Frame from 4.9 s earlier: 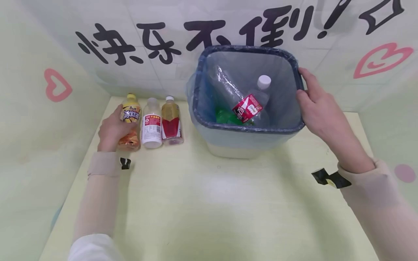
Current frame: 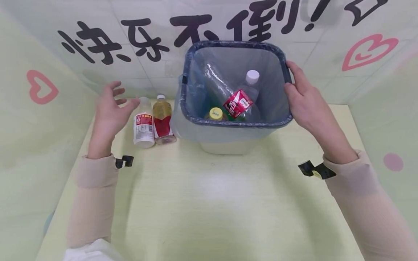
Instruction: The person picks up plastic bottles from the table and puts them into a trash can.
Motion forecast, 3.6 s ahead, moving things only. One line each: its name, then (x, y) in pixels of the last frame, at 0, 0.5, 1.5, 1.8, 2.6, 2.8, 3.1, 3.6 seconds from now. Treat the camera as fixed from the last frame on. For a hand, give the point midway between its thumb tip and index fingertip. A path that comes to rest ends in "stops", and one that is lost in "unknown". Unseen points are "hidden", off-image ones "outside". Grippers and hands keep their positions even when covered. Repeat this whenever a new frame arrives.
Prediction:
clear bottle with white label: (144, 123) (144, 123) (147, 122) (151, 122) (137, 96) (139, 87) (142, 73) (184, 46)
left hand: (125, 90) (130, 104) (139, 112) (147, 114) (133, 84) (134, 78) (138, 65) (176, 29)

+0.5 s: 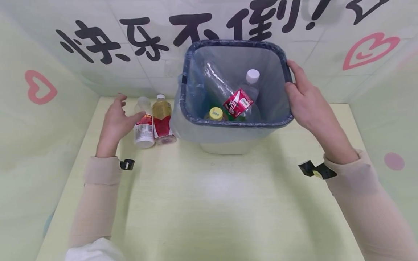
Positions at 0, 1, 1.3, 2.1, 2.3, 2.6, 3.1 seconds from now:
clear bottle with white label: (144, 123) (146, 122) (150, 122) (136, 96) (138, 87) (141, 73) (183, 45)
left hand: (129, 103) (139, 112) (146, 113) (132, 84) (133, 78) (137, 64) (175, 28)

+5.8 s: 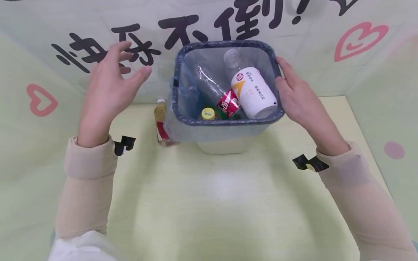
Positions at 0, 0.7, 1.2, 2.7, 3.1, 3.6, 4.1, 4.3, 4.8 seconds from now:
gold and red drink bottle: (163, 123) (163, 123) (163, 123) (165, 121) (158, 114) (148, 106) (134, 87) (136, 89) (128, 59)
left hand: (133, 53) (139, 78) (144, 93) (159, 116) (152, 108) (138, 100) (123, 84) (124, 84) (114, 56)

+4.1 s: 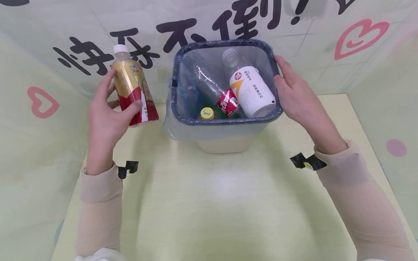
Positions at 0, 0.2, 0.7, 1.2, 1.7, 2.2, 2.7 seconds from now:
gold and red drink bottle: (133, 88) (135, 89) (125, 58) (149, 43) (182, 50) (216, 83) (216, 83)
left hand: (123, 85) (124, 85) (112, 56) (138, 38) (172, 40) (162, 41) (149, 49)

